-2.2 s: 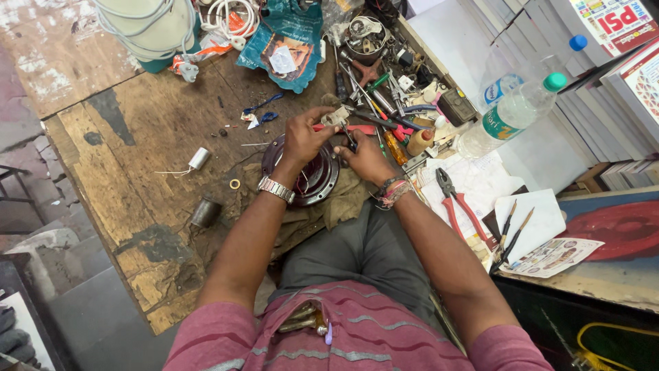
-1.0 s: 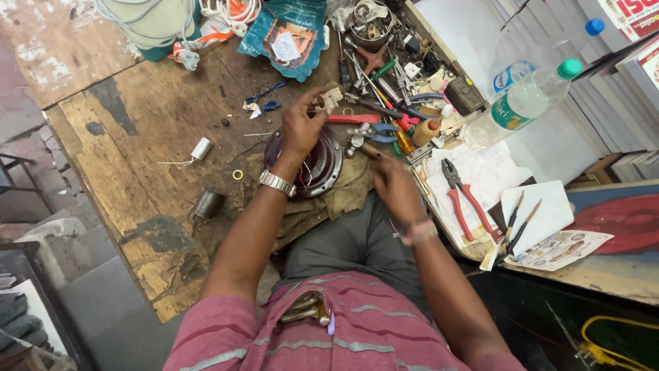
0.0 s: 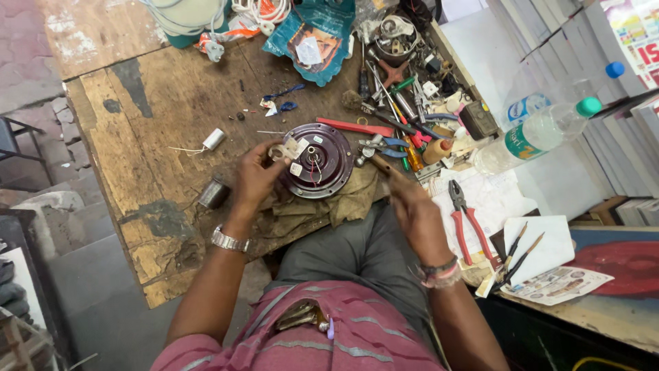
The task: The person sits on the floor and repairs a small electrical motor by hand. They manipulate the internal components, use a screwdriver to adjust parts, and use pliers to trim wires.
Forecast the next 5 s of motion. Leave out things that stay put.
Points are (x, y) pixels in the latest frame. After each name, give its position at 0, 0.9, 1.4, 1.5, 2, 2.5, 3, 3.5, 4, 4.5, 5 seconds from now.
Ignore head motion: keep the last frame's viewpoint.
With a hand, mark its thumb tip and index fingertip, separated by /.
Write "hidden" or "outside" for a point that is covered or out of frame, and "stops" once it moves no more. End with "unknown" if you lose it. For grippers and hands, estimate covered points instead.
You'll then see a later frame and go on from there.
off-white plastic connector bracket: (287, 150) (320, 145) (302, 149) (302, 151) (305, 153) (304, 159) (307, 158) (310, 161) (309, 163) (308, 163) (309, 152)
left hand: (287, 162)/(282, 143) (306, 149)/(323, 124) (299, 154)/(298, 134) (300, 156)/(300, 137) (301, 160)/(302, 141) (303, 168)/(303, 150) (304, 166)/(304, 148) (304, 166)/(311, 147) (303, 165)/(310, 147) (306, 168)/(308, 150) (249, 151)/(243, 143)
right hand: (397, 205)/(394, 189) (333, 146)/(331, 127) (320, 149)/(315, 137) (321, 152)/(314, 138) (324, 150)/(312, 138) (323, 154)/(314, 146) (310, 169)/(326, 159) (317, 171)/(318, 162) (318, 169)/(318, 160) (319, 170)/(322, 159) (358, 196)/(360, 191)

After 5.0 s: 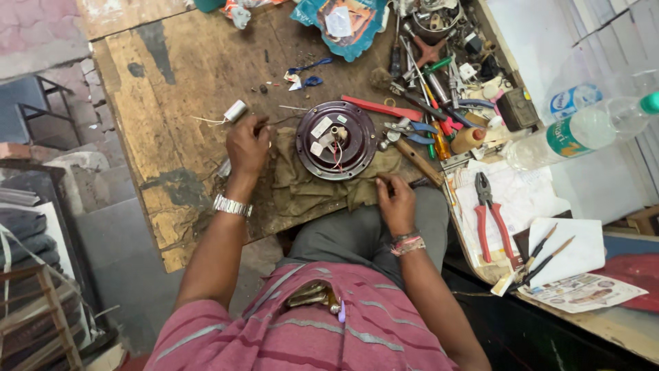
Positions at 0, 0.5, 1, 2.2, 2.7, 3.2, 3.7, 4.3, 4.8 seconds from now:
round maroon fan motor: (336, 141) (336, 141) (336, 141) (335, 141) (337, 138) (339, 135) (334, 135) (351, 150) (344, 128)
off-white plastic connector bracket: (327, 139) (327, 139) (327, 139) (327, 139) (327, 139) (327, 139) (327, 139) (355, 144) (336, 140)
left hand: (271, 125)/(265, 116) (254, 112)/(252, 105) (258, 99)/(261, 91) (316, 152)/(297, 128) (332, 83)/(335, 72) (309, 126)/(305, 119) (304, 122)/(301, 118) (316, 147)/(319, 130) (325, 168)/(327, 149)
right hand: (379, 181)/(382, 176) (378, 175)/(380, 170) (373, 180)/(375, 173) (356, 173)/(361, 170) (298, 247)/(296, 242) (365, 184)/(363, 180) (374, 148)/(368, 148) (374, 163)/(372, 161) (348, 135)/(350, 129)

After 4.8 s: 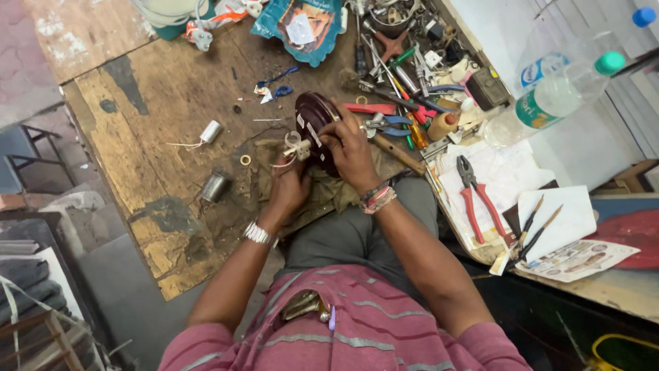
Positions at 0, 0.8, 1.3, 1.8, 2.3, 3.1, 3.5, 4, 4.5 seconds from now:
round maroon fan motor: (320, 132) (304, 138) stops
off-white plastic connector bracket: (298, 146) (273, 164) (265, 168) (269, 166) (275, 167) (261, 172) (261, 172) stops
left hand: (309, 174)/(308, 154) (308, 173)/(282, 139) (304, 172)/(284, 139) (288, 170)/(277, 173) (286, 164)/(286, 177) (298, 168)/(276, 151) (302, 174)/(273, 143) (301, 174)/(281, 147) (299, 177)/(278, 149)
right hand: (324, 138)/(325, 132) (307, 162)/(308, 156) (306, 155)/(307, 146) stops

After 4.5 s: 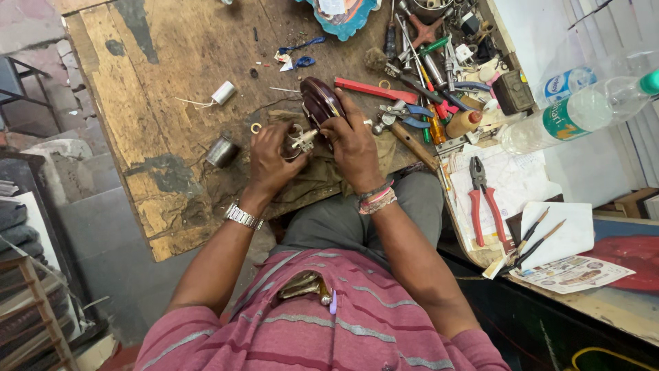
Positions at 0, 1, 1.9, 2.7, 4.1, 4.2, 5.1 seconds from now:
round maroon fan motor: (322, 111) (336, 113) (329, 108) (324, 109) stops
off-white plastic connector bracket: (303, 139) (313, 130) (308, 130) (306, 132) (304, 130) (304, 132) (305, 127)
left hand: (308, 155)/(290, 123) (301, 134)/(305, 153) (301, 127)/(292, 141) (309, 150)/(287, 136) (307, 151)/(288, 119) (309, 150)/(289, 116) (310, 143)/(296, 111)
right hand: (322, 132)/(327, 123) (340, 124)/(343, 118) (328, 126)/(333, 117) (323, 127)/(329, 117) (322, 123)/(328, 112) stops

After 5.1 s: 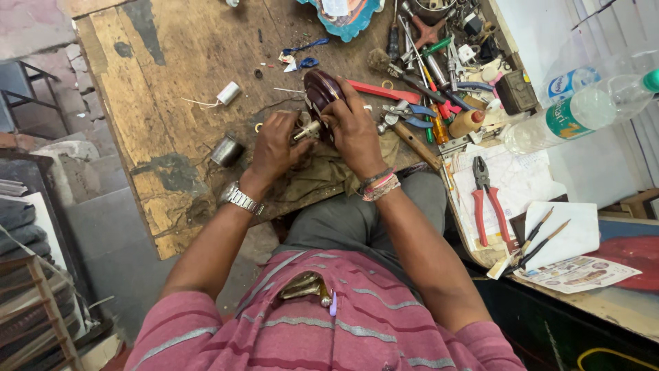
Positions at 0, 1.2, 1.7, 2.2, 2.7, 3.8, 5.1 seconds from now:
left hand: (313, 143)/(299, 112) (302, 136)/(293, 138) (310, 139)/(298, 134) (311, 142)/(296, 130) (314, 143)/(294, 112) (301, 143)/(289, 137) (306, 141)/(299, 136)

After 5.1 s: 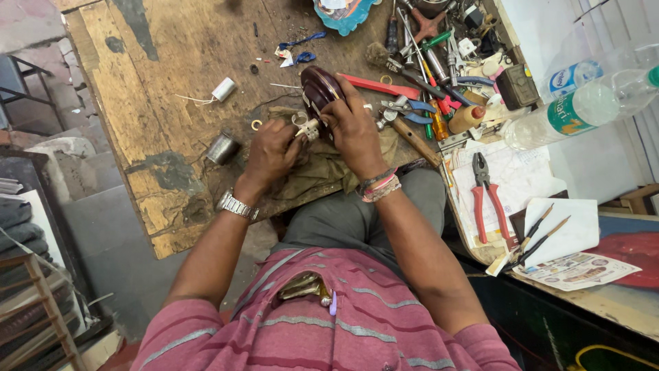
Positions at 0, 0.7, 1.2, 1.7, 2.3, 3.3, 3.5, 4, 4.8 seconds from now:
round maroon fan motor: (324, 101) (325, 100) (326, 100) (329, 120) (322, 131) stops
left hand: (304, 137)/(297, 132) (301, 137)/(296, 128) (301, 137)/(294, 130) (310, 127)/(300, 121) (322, 147)/(324, 101) (313, 139)/(319, 98) (316, 142)/(319, 96) (295, 137)/(293, 132) (322, 144)/(311, 92)
right hand: (323, 118)/(328, 108) (322, 117)/(328, 107) (320, 117)/(326, 108) (354, 115)/(354, 112) (370, 131)/(371, 128) (365, 138)/(367, 133) stops

